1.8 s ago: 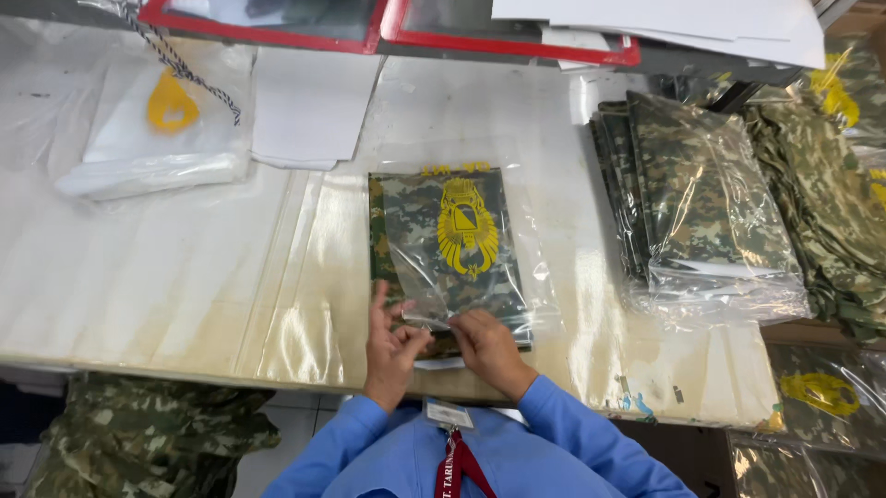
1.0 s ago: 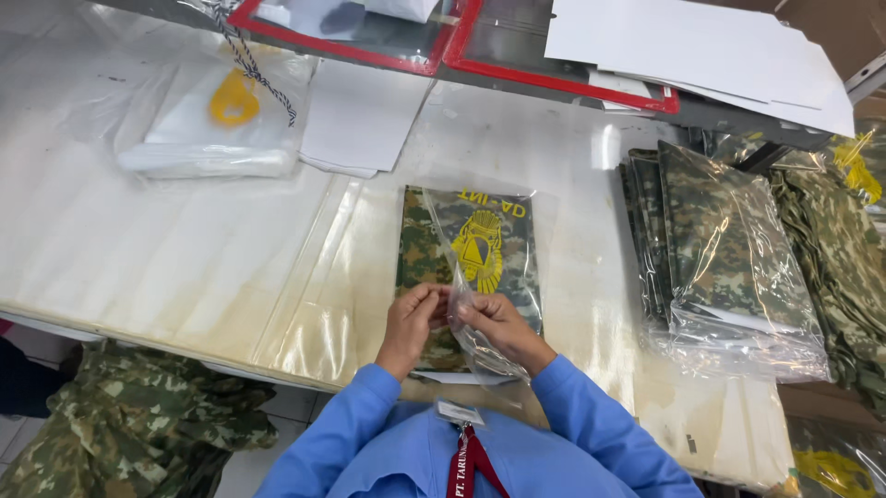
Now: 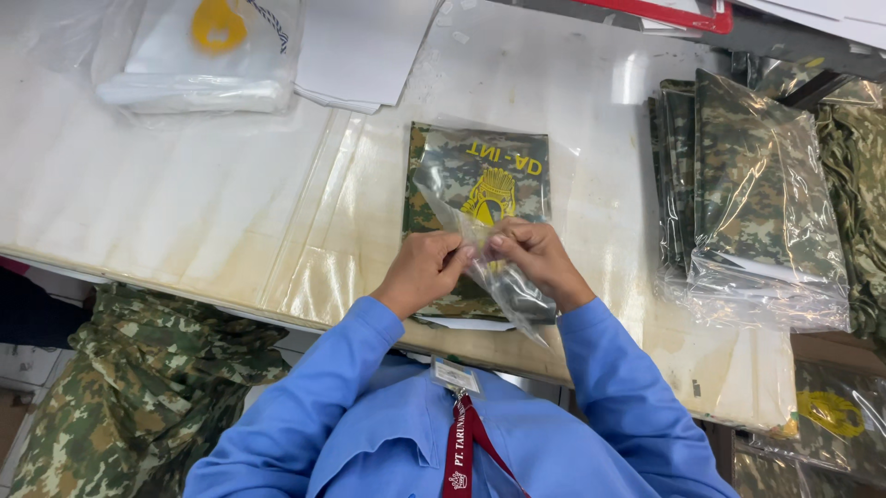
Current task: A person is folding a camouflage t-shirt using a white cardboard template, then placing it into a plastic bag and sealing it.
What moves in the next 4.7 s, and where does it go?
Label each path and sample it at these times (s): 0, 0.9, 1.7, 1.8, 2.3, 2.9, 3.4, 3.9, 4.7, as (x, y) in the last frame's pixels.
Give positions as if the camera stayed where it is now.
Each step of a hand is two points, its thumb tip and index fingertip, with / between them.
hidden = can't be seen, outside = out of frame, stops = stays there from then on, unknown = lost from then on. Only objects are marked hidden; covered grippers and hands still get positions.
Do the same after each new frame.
clear plastic bag with yellow emblem: (487, 221) (503, 205) (532, 184) (539, 184) (532, 176) (443, 63) (369, 17) (432, 55) (431, 66)
folded camouflage t-shirt: (478, 221) (478, 221) (478, 221) (478, 221) (478, 221) (478, 221) (478, 221) (478, 221) (491, 237)
left hand: (471, 250)/(451, 272) (484, 253)/(470, 268) (480, 262)/(520, 213) (472, 260)/(497, 227) (490, 279)/(487, 241) (420, 111)/(382, 40) (381, 140)/(337, 87) (438, 194)/(427, 142) (516, 147)/(519, 113)
right hand: (487, 250)/(507, 266) (537, 217)/(538, 219) (559, 259)/(585, 237) (570, 249)/(612, 222) (559, 239)/(595, 226) (534, 138)/(570, 87) (418, 122)/(416, 76) (482, 166)/(485, 121) (562, 161)/(567, 161)

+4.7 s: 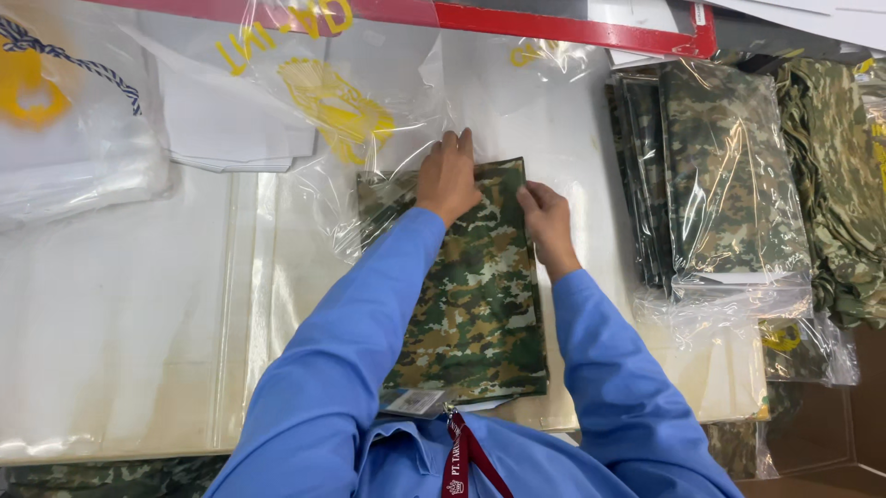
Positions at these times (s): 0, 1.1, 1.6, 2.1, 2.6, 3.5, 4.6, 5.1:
clear plastic bag with yellow emblem: (346, 111) (386, 138) (415, 167) (455, 283) (465, 312) (542, 254) (721, 193) (719, 196)
folded camouflage t-shirt: (457, 284) (439, 316) (439, 316) (439, 316) (466, 311) (546, 240) (718, 184) (714, 182)
left hand: (469, 192)/(465, 150) (389, 291)/(375, 246) (339, 292)/(337, 297) (385, 451)/(382, 455) (400, 497)/outside (507, 382)/(511, 305) (723, 341)/(700, 268) (594, 345)/(598, 316)
right hand: (522, 196)/(526, 189) (493, 232)/(494, 228) (518, 280)/(523, 278) (562, 426)/(564, 424) (569, 472)/(576, 473) (669, 325)/(672, 310) (818, 298)/(814, 278) (856, 283)/(865, 276)

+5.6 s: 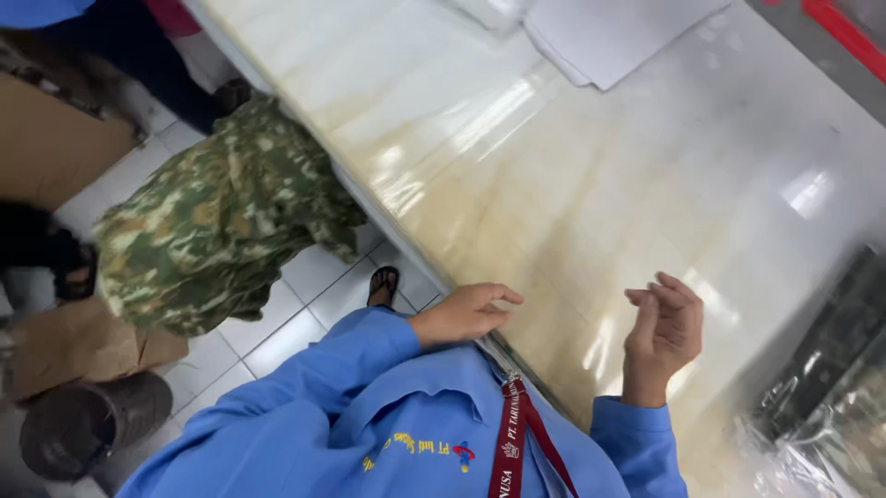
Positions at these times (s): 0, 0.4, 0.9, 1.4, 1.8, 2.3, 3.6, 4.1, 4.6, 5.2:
loose camouflage t-shirt: (221, 214) (221, 214) (173, 226) (159, 194) (62, 111) outside (472, 194) (518, 239) (483, 223) (494, 236)
left hand: (508, 325)/(519, 311) (275, 240)/(260, 219) (174, 245)/(167, 216) (101, 195)/(109, 164) outside unknown
right hand: (661, 306)/(660, 303) (385, 231)/(379, 227) (148, 176)/(176, 148) (168, 107)/(160, 98) outside outside (733, 483)/(772, 437) (587, 451)/(601, 431) (566, 445)/(592, 429) (637, 304)/(672, 309)

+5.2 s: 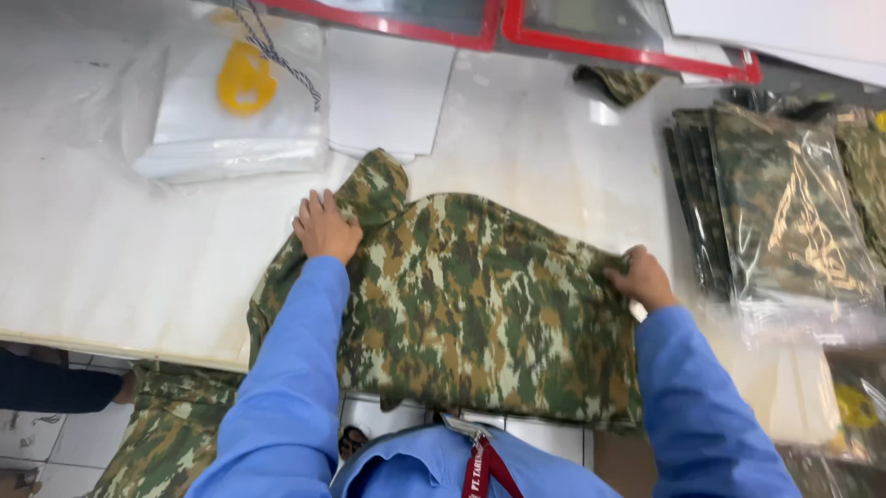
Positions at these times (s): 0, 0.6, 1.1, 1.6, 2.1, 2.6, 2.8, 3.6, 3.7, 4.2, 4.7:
loose camouflage t-shirt: (471, 304) (499, 288) (481, 268) (483, 268) (484, 278) (481, 270) (491, 247) stops
left hand: (353, 227)/(327, 201) (348, 175)/(345, 168) (380, 191)/(366, 177) (394, 187)/(356, 162) (329, 326)/(289, 292) (330, 330)/(275, 291) (393, 323)/(374, 281) (413, 311)/(384, 273) (415, 309)/(387, 271) (405, 321)/(388, 291) (392, 301)/(390, 273)
right hand: (607, 280)/(633, 266) (686, 223)/(694, 212) (626, 218)/(638, 204) (611, 220)/(631, 201) (680, 421)/(700, 425) (704, 389)/(708, 385) (644, 269)/(645, 265) (680, 240)/(679, 241) (667, 233)/(670, 234) unknown

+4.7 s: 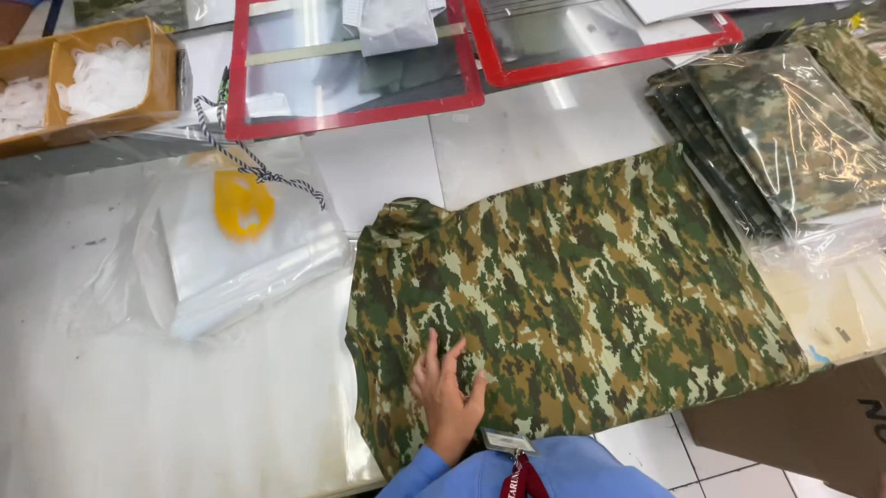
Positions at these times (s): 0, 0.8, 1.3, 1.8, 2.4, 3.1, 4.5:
white cardboard template: (374, 166) (374, 166) (379, 184) (380, 180) (386, 172) (474, 236) (483, 301)
left hand: (483, 379)/(467, 350) (438, 219)/(417, 187) (422, 173)/(396, 161) (415, 154)/(395, 153) (375, 147)/(361, 134) (402, 337)/(429, 303) (492, 324)/(505, 309)

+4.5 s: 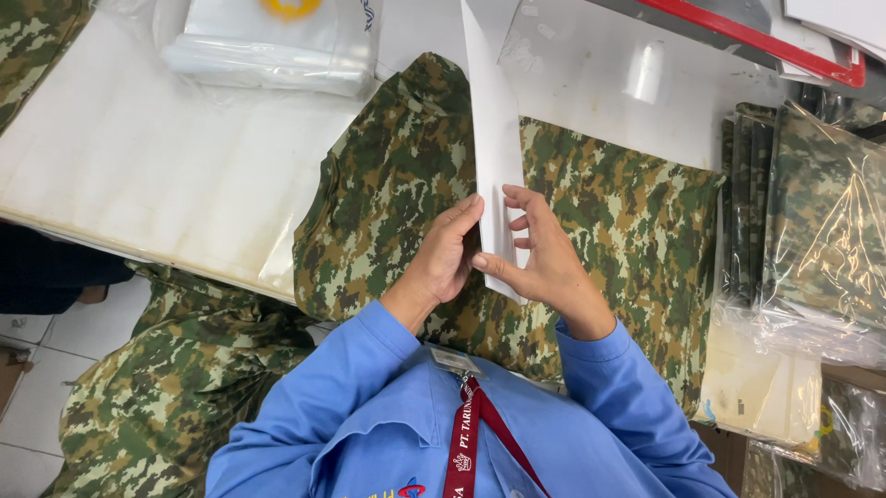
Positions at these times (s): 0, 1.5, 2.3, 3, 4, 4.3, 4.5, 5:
loose camouflage t-shirt: (533, 235) (533, 235) (533, 235) (533, 235) (533, 235) (533, 235) (533, 235) (502, 156)
white cardboard template: (496, 159) (703, 146) (532, 98) (458, 249) (427, 236) (422, 238) stops
white cardboard template: (485, 152) (447, 19) (346, 42) stops
left hand: (484, 206)/(503, 202) outside (479, 256)/(497, 201) (318, 274)/(287, 232) (374, 230)/(363, 199) (400, 216)/(378, 188) (402, 210)/(381, 185) (404, 207)/(382, 179)
right hand: (474, 270)/(513, 199) (799, 253)/(799, 234) (628, 187)/(647, 163) (564, 274)/(570, 256) (514, 260)/(526, 251) (528, 240)/(552, 232) (495, 143)/(508, 139) (453, 141)/(458, 139)

